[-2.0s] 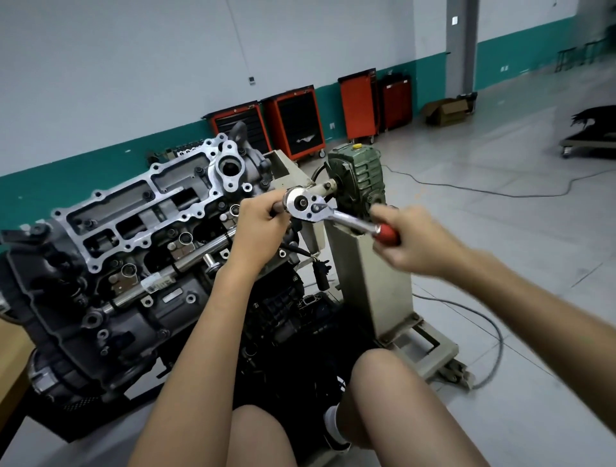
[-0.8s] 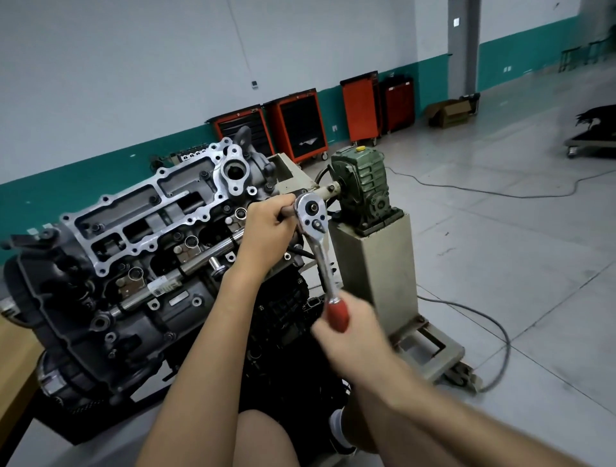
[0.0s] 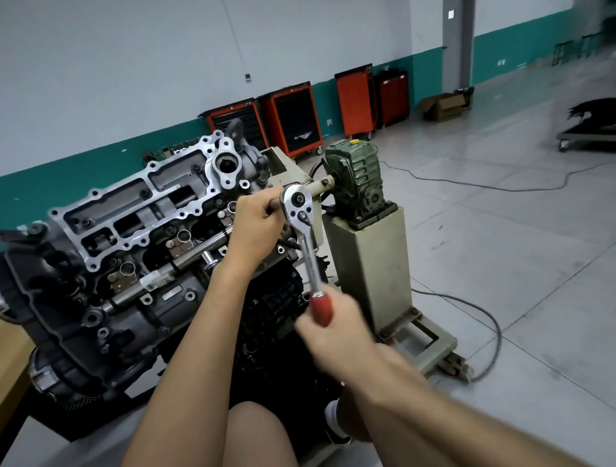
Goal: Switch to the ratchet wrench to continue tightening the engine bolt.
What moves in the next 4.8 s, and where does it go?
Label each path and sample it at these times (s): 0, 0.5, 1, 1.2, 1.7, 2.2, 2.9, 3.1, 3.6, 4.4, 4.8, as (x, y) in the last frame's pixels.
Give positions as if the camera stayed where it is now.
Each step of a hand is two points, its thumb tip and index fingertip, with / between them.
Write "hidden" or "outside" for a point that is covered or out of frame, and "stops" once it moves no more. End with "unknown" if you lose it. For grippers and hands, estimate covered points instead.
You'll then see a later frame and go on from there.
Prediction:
red-handled ratchet wrench with extension: (309, 252) (326, 243) (344, 220) (343, 215) (332, 243) (315, 255) (330, 241) (297, 256) (346, 211) (340, 200) (293, 257)
right hand: (312, 313)/(324, 315) (337, 288)/(350, 291) (375, 239)/(381, 234) (369, 246)/(376, 240) (348, 297)/(360, 294) (302, 320)/(314, 320) (343, 294)/(355, 292) (267, 336)/(285, 335) (374, 238)/(381, 235) (383, 217)/(385, 211) (270, 334)/(283, 334)

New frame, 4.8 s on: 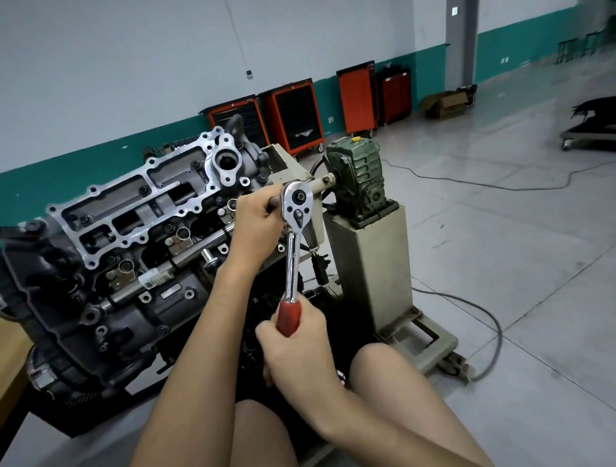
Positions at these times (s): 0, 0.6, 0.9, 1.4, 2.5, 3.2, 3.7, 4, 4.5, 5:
red-handled ratchet wrench with extension: (293, 256) (336, 235) (306, 256) (340, 227) (289, 258) (312, 256) (348, 207) (313, 254) (350, 205) (299, 255)
left hand: (280, 203)/(278, 215) (276, 202)/(277, 217) (280, 204)/(278, 216) (281, 188)/(282, 211) (277, 207)/(280, 214) (278, 207)/(275, 219) (279, 199)/(278, 215) (279, 202)/(278, 217) (282, 197)/(276, 214) (277, 205)/(278, 214)
right hand: (269, 334)/(282, 334) (342, 285)/(357, 287) (285, 327)/(297, 327) (358, 265)/(370, 263) (251, 336)/(265, 337) (287, 325)/(303, 327) (383, 225)/(388, 220) (293, 325)/(307, 323) (381, 222)/(389, 220) (285, 332)/(297, 330)

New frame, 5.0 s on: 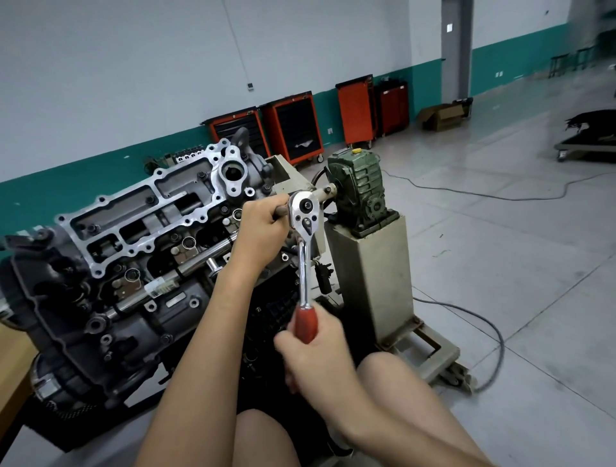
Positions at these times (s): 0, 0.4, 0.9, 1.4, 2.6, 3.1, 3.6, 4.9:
red-handled ratchet wrench with extension: (304, 264) (352, 216) (320, 263) (338, 248) (315, 261) (321, 262) (357, 222) (301, 265)
right hand: (291, 340)/(303, 338) (383, 243)/(386, 238) (312, 333)/(327, 333) (343, 298)/(355, 299) (318, 320)/(331, 324) (314, 326)/(333, 329) (378, 243)/(389, 242) (272, 341)/(283, 343)

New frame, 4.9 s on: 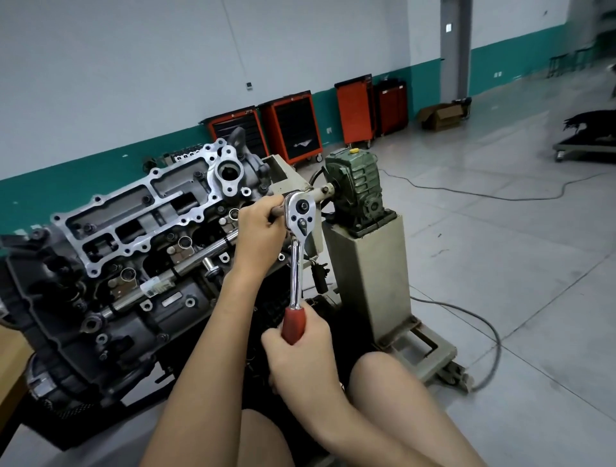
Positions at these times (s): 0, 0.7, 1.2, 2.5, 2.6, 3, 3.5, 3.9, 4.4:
red-handled ratchet wrench with extension: (296, 265) (316, 262) (351, 215) (289, 265) (302, 264) (345, 223) (318, 260) (345, 230) (337, 249)
right hand: (267, 340)/(277, 342) (299, 327)/(313, 330) (384, 231)/(389, 226) (256, 345)/(269, 346) (281, 339)/(296, 340) (378, 249)/(381, 244) (317, 322)/(330, 322) (361, 264)/(371, 261) (351, 298)/(363, 298)

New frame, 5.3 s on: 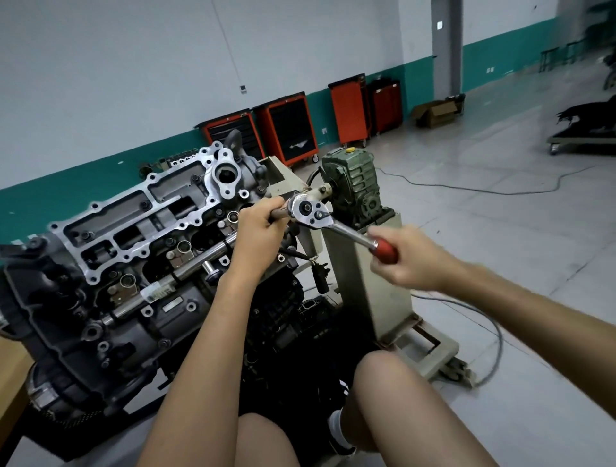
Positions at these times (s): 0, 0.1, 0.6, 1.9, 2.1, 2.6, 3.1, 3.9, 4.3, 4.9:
red-handled ratchet wrench with extension: (345, 230) (346, 214) (296, 266) (339, 225) (309, 263) (346, 219) (302, 266) (302, 265) (339, 221) (337, 244)
right hand: (371, 253)/(383, 249) (379, 229)/(390, 222) (273, 340)/(292, 345) (371, 249)/(378, 246) (292, 336)/(307, 339) (379, 240)/(384, 237) (280, 340)/(294, 343) (282, 340)/(293, 343) (371, 241)/(379, 238) (359, 284)/(368, 284)

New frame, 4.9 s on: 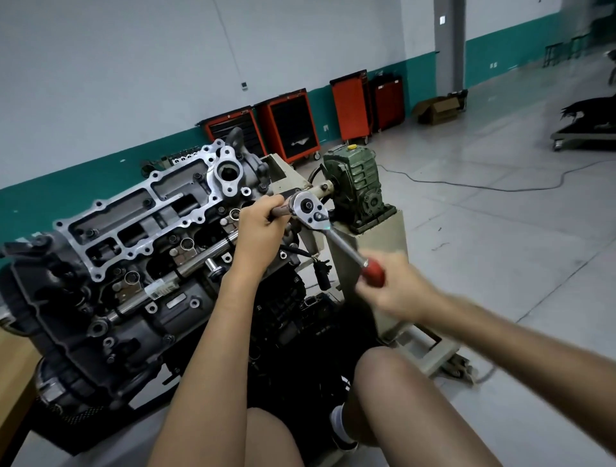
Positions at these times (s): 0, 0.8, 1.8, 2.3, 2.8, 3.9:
red-handled ratchet wrench with extension: (339, 242) (336, 248) (350, 220) (298, 262) (342, 230) (300, 263)
right hand: (360, 280)/(369, 280) (349, 299)/(361, 301) (379, 243)/(385, 243) (279, 336)/(292, 340) (370, 257)/(379, 253) (275, 337)/(288, 340)

